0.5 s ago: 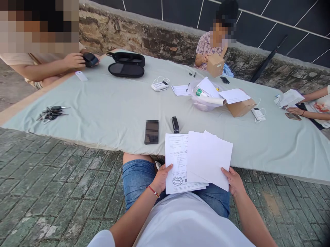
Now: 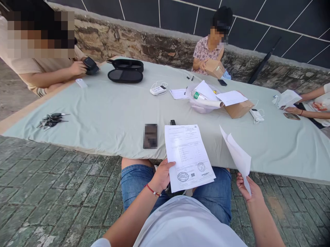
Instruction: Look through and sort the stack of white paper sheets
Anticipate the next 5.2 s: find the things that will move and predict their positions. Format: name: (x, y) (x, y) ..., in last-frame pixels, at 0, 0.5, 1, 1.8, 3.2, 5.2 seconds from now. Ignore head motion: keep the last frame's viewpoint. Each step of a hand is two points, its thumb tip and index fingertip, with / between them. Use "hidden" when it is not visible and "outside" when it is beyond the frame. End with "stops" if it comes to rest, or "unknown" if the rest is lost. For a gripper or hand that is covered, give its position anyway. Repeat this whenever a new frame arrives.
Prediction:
stack of white paper sheets: (188, 156) (187, 150) (186, 153) (176, 159) (196, 164) (193, 160)
blank white paper sheet: (238, 156) (232, 170) (207, 163) (210, 160) (201, 166) (246, 162)
left hand: (177, 163)/(179, 154) (188, 163)/(182, 154) (178, 159)/(178, 157) (179, 173)/(180, 171) (175, 173)/(175, 175) (178, 170)/(178, 170)
right hand: (239, 174)/(241, 172) (230, 178)/(225, 176) (210, 175)/(207, 171) (217, 172)/(218, 168) (209, 174)/(209, 168) (236, 170)/(238, 172)

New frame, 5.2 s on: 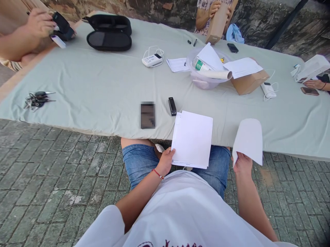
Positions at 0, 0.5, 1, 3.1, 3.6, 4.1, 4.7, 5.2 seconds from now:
stack of white paper sheets: (193, 139) (187, 139) (187, 140) hidden hidden (190, 125) (192, 132) (193, 133)
blank white paper sheet: (249, 141) (199, 147) hidden (186, 164) (198, 170) (219, 158) (200, 147) (199, 148)
right hand: (236, 149)/(238, 151) (207, 154)/(210, 157) unknown

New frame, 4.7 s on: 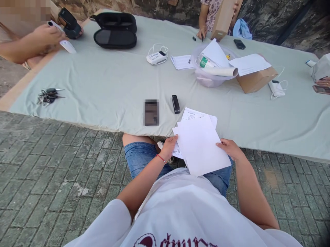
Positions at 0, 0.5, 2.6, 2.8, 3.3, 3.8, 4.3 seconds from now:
stack of white paper sheets: (195, 130) (196, 132) (196, 139) (196, 139) (199, 140) (200, 137) (202, 137)
left hand: (180, 134)/(181, 140) (179, 132)/(181, 138) (179, 148)/(179, 148) (181, 148)/(176, 151) (178, 145)/(179, 150) (181, 145)/(178, 149) (179, 144)/(178, 147)

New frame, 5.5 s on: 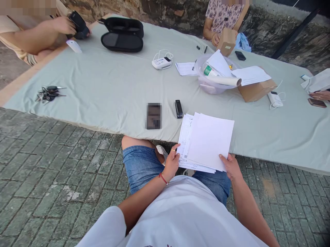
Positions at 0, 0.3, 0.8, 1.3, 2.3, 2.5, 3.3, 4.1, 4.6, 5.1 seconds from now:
right hand: (219, 155)/(218, 151) (218, 157)/(216, 153) (218, 157)/(215, 153) (219, 156)/(217, 153) (226, 156)/(227, 153) (226, 157)/(226, 154) (220, 156)/(220, 154) (214, 157)/(212, 154) unknown

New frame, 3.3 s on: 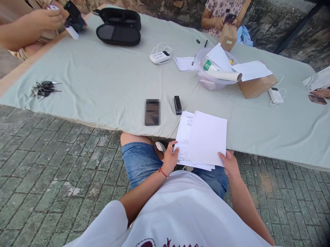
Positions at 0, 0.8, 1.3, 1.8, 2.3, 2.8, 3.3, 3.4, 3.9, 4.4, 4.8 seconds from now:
stack of white paper sheets: (201, 139) (198, 140) (198, 140) (196, 140) (197, 143) (197, 150) (218, 114) (223, 108) (213, 115) (212, 117) (216, 117)
left hand: (179, 148)/(177, 143) (180, 147)/(180, 148) (179, 146)/(179, 151) (179, 146)/(179, 150) (183, 151)/(182, 151) (190, 146)/(190, 146) (200, 122)/(199, 117) (203, 116)/(202, 109) (201, 110)/(199, 108) (200, 112)/(197, 114) (204, 116)/(203, 106)
right hand: (219, 153)/(219, 150) (213, 153)/(211, 150) unknown

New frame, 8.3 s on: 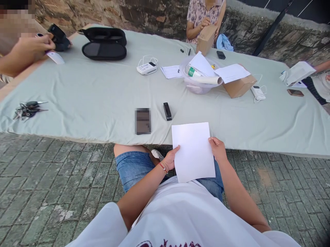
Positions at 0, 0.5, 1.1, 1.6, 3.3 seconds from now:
right hand: (210, 139)/(207, 141) (189, 125)/(187, 123) (184, 127)/(184, 130) (184, 125)/(185, 129) (209, 139)/(207, 142)

